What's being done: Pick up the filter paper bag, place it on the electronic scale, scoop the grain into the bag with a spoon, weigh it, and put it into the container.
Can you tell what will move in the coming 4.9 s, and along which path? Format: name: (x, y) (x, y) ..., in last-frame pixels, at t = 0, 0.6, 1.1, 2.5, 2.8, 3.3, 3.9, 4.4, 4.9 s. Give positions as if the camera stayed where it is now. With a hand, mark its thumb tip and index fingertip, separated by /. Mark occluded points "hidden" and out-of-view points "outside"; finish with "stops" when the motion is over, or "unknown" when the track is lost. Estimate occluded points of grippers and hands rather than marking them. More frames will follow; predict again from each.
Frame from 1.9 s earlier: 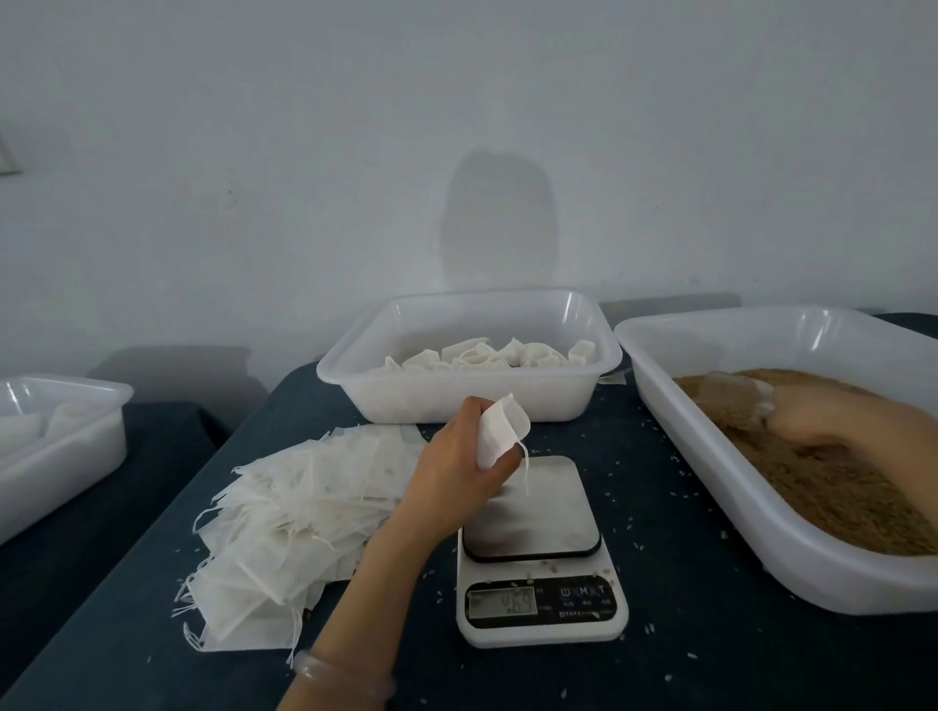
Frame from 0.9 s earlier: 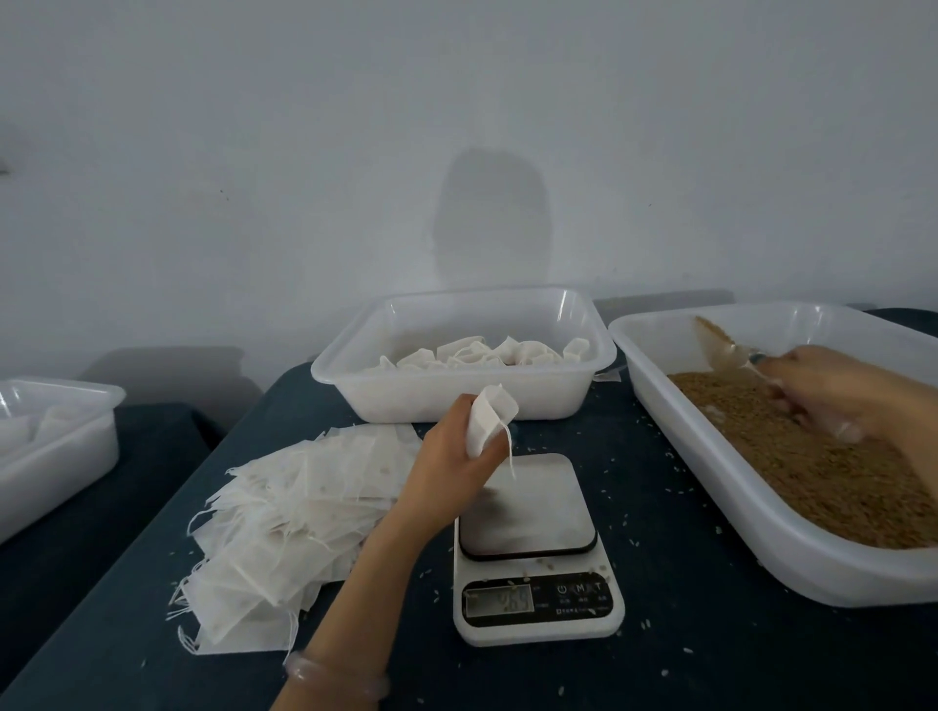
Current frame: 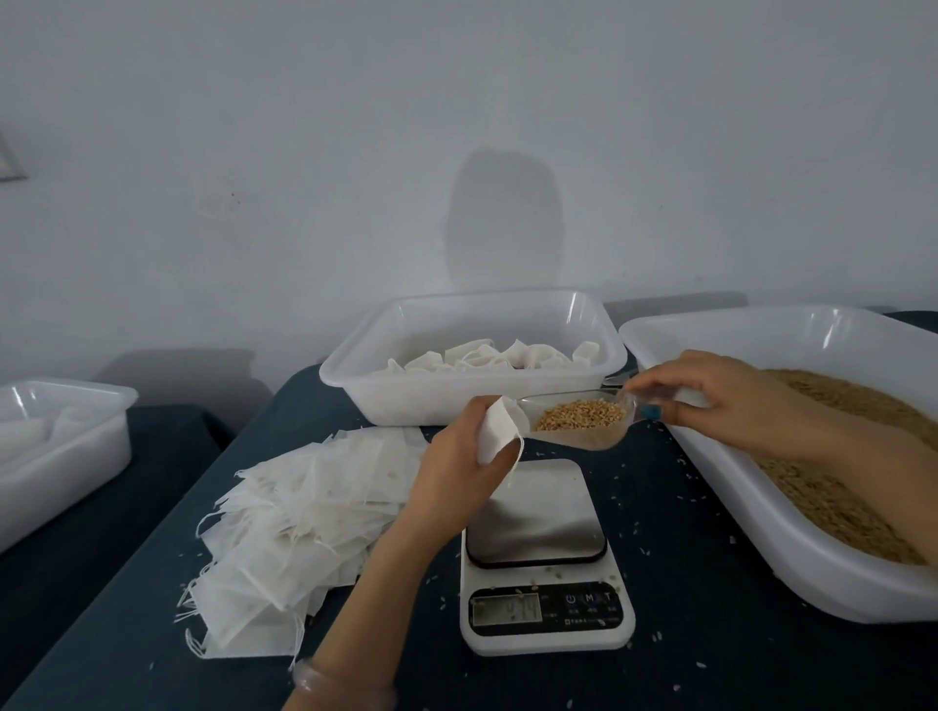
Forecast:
clear plastic scoop: (616, 416) (610, 424) (606, 410) (614, 365) (612, 380) (726, 355) (749, 405) (768, 446) (768, 446)
white drawstring filter bag: (497, 434) (510, 452) (513, 451) (500, 436) (492, 432) (460, 434) (517, 461) stops
left hand: (514, 439)/(505, 404) (532, 464)/(522, 410) (541, 462)/(527, 410) (514, 437)/(527, 402) (518, 416)/(531, 408) (443, 385)/(470, 402) (495, 412)/(519, 401) (482, 415)/(493, 403) (485, 420)/(508, 425)
right hand: (647, 410)/(618, 389) (639, 415)/(604, 395) (640, 402)/(606, 386) (649, 340)/(613, 337) (651, 353)/(614, 356) (732, 355)/(729, 360) (640, 397)/(646, 383) (601, 441)/(588, 439) (597, 447)/(583, 444)

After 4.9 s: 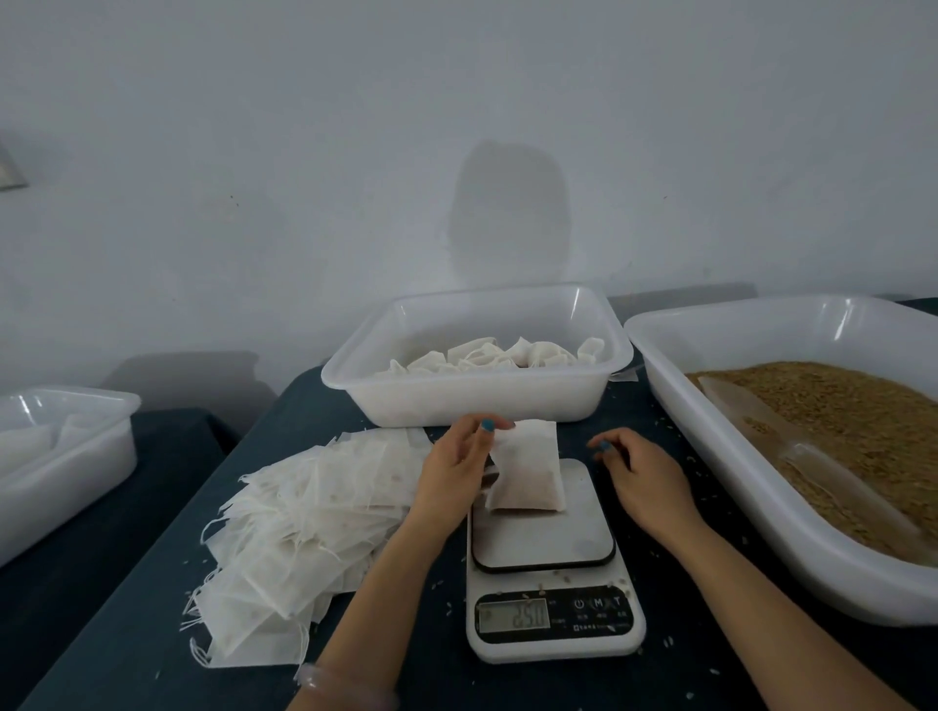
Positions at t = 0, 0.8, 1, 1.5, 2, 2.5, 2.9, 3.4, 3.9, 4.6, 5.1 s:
white drawstring filter bag: (525, 468) (425, 307) (419, 333) hidden hidden hidden hidden hidden hidden hidden hidden
white drawstring filter bag: hidden hidden hidden hidden (386, 455) (413, 423) (543, 451) (545, 447) (556, 458) (553, 466) (505, 431)
left hand: (489, 421)/(512, 426) (422, 305)/(423, 287) (442, 344)/(427, 348) (421, 378)/(407, 360) (409, 453)/(386, 452) (390, 408)/(388, 403) (499, 425)/(511, 429) (485, 424)/(505, 426) (500, 436)/(514, 427) (531, 457)/(532, 442) (517, 454)/(507, 434)
right hand: (604, 446)/(589, 443) (600, 445)/(587, 442) (596, 445)/(584, 444) (596, 446)/(583, 445) (597, 449)/(584, 448) (597, 448)/(585, 444) (575, 437)/(567, 406) (576, 430)/(562, 430) (575, 429)/(565, 420) (553, 440)/(546, 433) (512, 491)/(516, 460)

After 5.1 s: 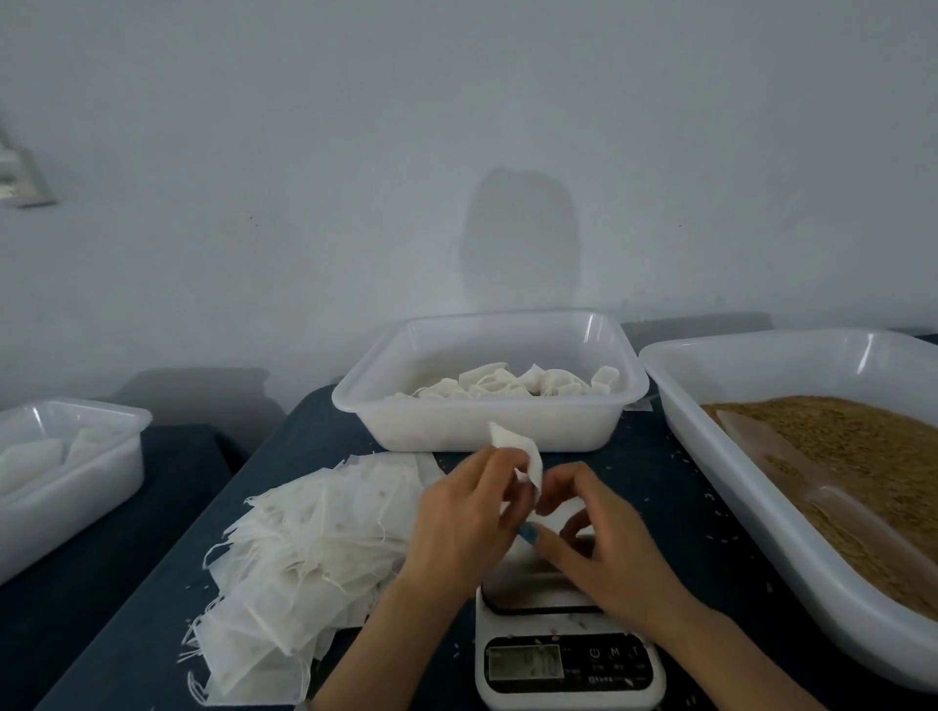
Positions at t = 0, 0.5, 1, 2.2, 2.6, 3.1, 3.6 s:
white drawstring filter bag: (519, 463) (541, 463) (531, 474) (539, 482) (542, 491) (525, 489) (517, 485)
left hand: (530, 487)/(520, 466) (551, 497)/(549, 475) (544, 493)/(532, 473) (605, 547)/(561, 438) (590, 560)/(560, 445) (542, 512)/(536, 450) (530, 512)/(522, 446)
right hand: (526, 527)/(530, 493) (554, 494)/(558, 484) (556, 502)/(581, 485) (544, 507)/(547, 485) (541, 509)/(551, 502) (548, 505)/(543, 488) (707, 364)/(742, 337)

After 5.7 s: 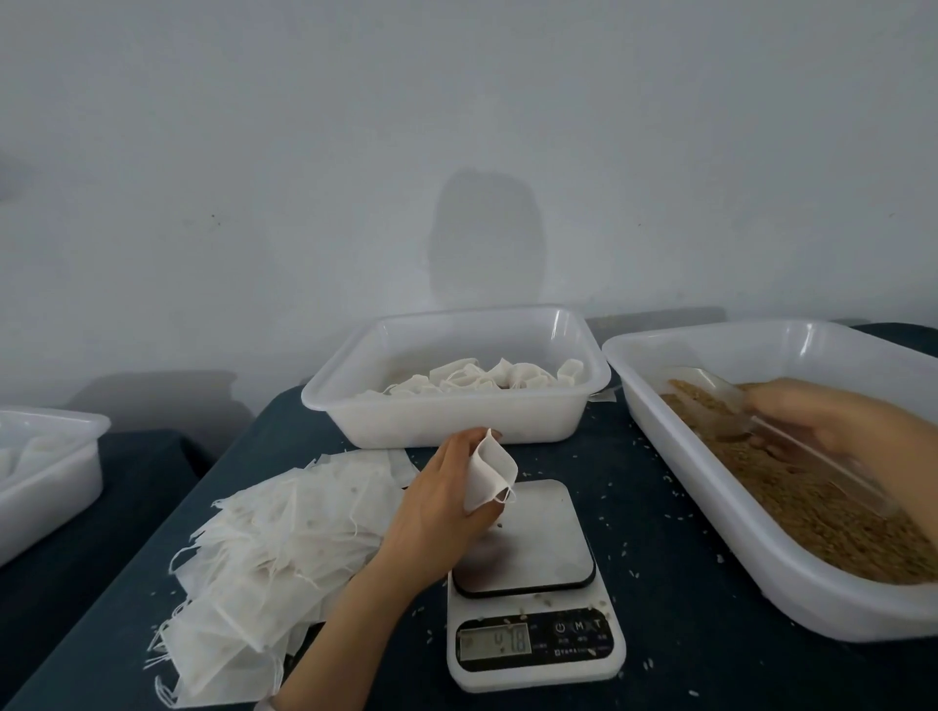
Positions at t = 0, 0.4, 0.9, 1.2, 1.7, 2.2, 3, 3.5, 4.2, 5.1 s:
clear plastic scoop: (750, 422) (708, 379) (606, 432) (592, 445) (577, 455) (572, 441) (561, 414) (565, 410) (581, 395) (607, 436)
white drawstring filter bag: (487, 475) (481, 467) (482, 470) (492, 482) (499, 500) (495, 500) (488, 490) (487, 488) (482, 475) (476, 469)
left hand: (503, 493)/(492, 432) (509, 477)/(499, 439) (504, 478)/(490, 437) (524, 499)/(501, 432) (542, 508)/(508, 429) (546, 508)/(508, 430) (532, 491)/(504, 422) (529, 485)/(507, 424) (520, 474)/(504, 426) (510, 470)/(494, 428)
right hand: (739, 431)/(732, 445) (695, 342)/(679, 357) (571, 400)/(576, 423) (554, 412)/(592, 441) (537, 423)/(579, 447) (522, 409)/(574, 419) (509, 387)/(560, 376) (518, 380)/(570, 370) (533, 365)/(590, 366) (577, 405)/(568, 434)

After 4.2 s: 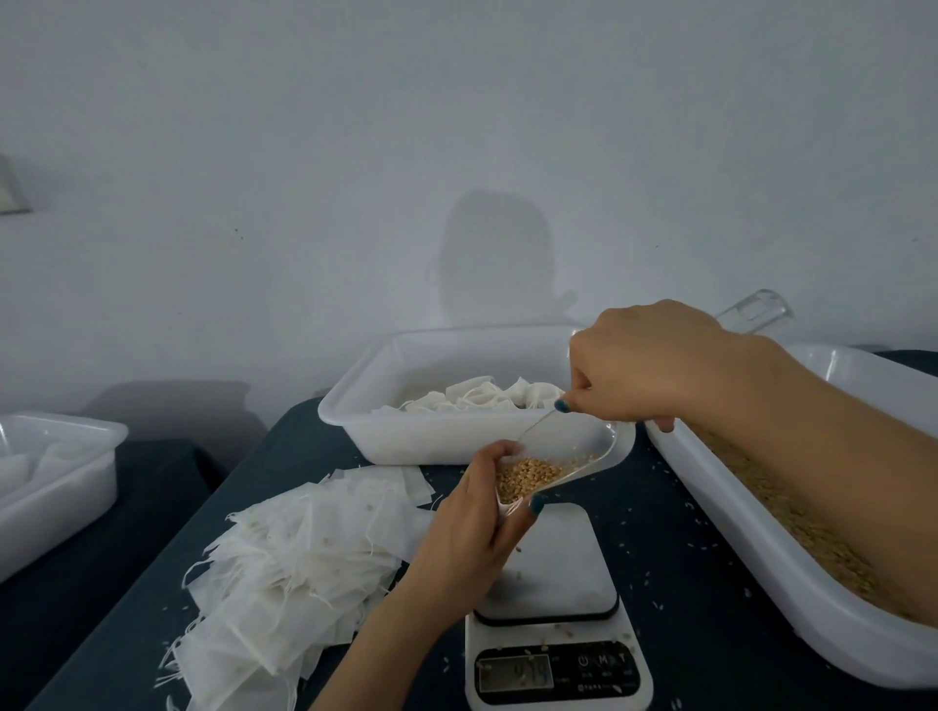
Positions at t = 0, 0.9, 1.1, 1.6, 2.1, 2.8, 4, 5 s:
clear plastic scoop: (613, 421) (635, 462) (648, 442) (786, 471) (792, 483) (802, 500) stops
white drawstring filter bag: (506, 498) (498, 491) (480, 484) (473, 498) (478, 507) (528, 518) (510, 545) (413, 359)
left hand: (546, 499)/(527, 448) (532, 493)/(517, 450) (507, 473)/(500, 462) (463, 449)/(478, 466) (484, 443)/(476, 454) (519, 477)/(497, 469) (501, 525)/(491, 490) (385, 342)/(402, 339)
right hand: (559, 387)/(618, 390) (601, 428)/(593, 458) (610, 413)/(602, 434) (794, 463)/(794, 466) (610, 443)/(589, 426) (608, 499)/(591, 479) (612, 510)/(592, 487) (604, 510)/(585, 491)

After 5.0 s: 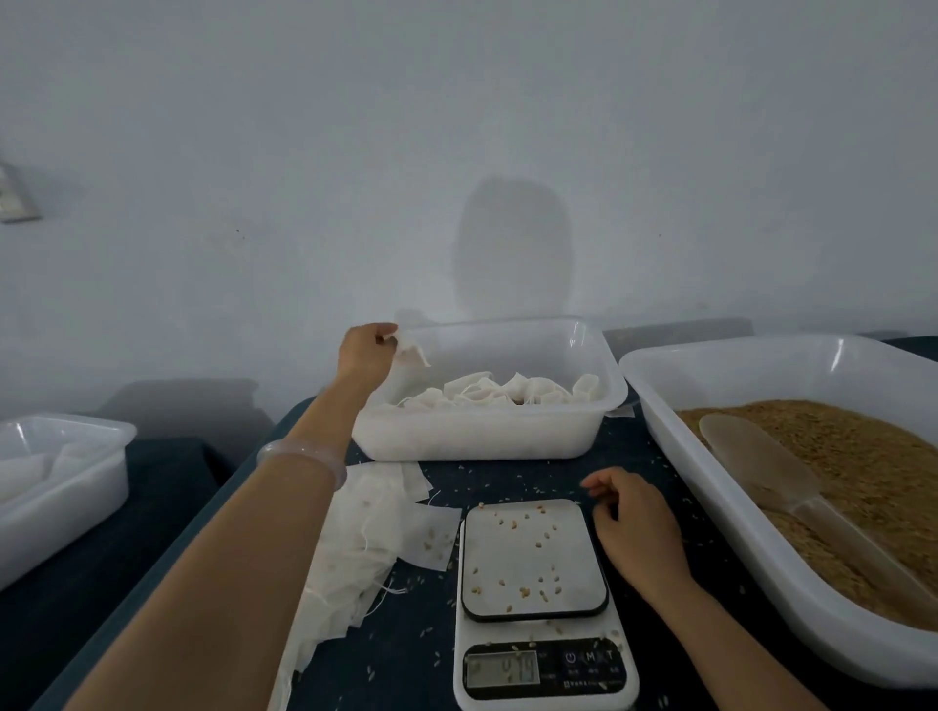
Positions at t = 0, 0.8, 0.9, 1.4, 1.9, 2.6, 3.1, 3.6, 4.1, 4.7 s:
white drawstring filter bag: hidden (380, 492) (384, 493) (480, 453) (500, 444) (508, 429) (539, 448) (544, 456) (546, 474) (533, 480)
left hand: (380, 340)/(398, 336) (402, 511)/(370, 500) (404, 513)/(381, 503) (458, 437)/(450, 428) (466, 440)/(473, 438) (482, 446)/(496, 435) (534, 483)/(512, 487) (538, 483)/(527, 479) (521, 469)/(510, 473) (574, 531)/(545, 428)
right hand: (600, 505)/(579, 486) (598, 508)/(579, 488) (599, 507)/(579, 487) (605, 496)/(589, 477) (572, 471)/(577, 462) (550, 484)/(553, 465) (543, 491)/(541, 468) (555, 476)/(564, 451) (557, 494)/(540, 481) (537, 502)/(537, 494)

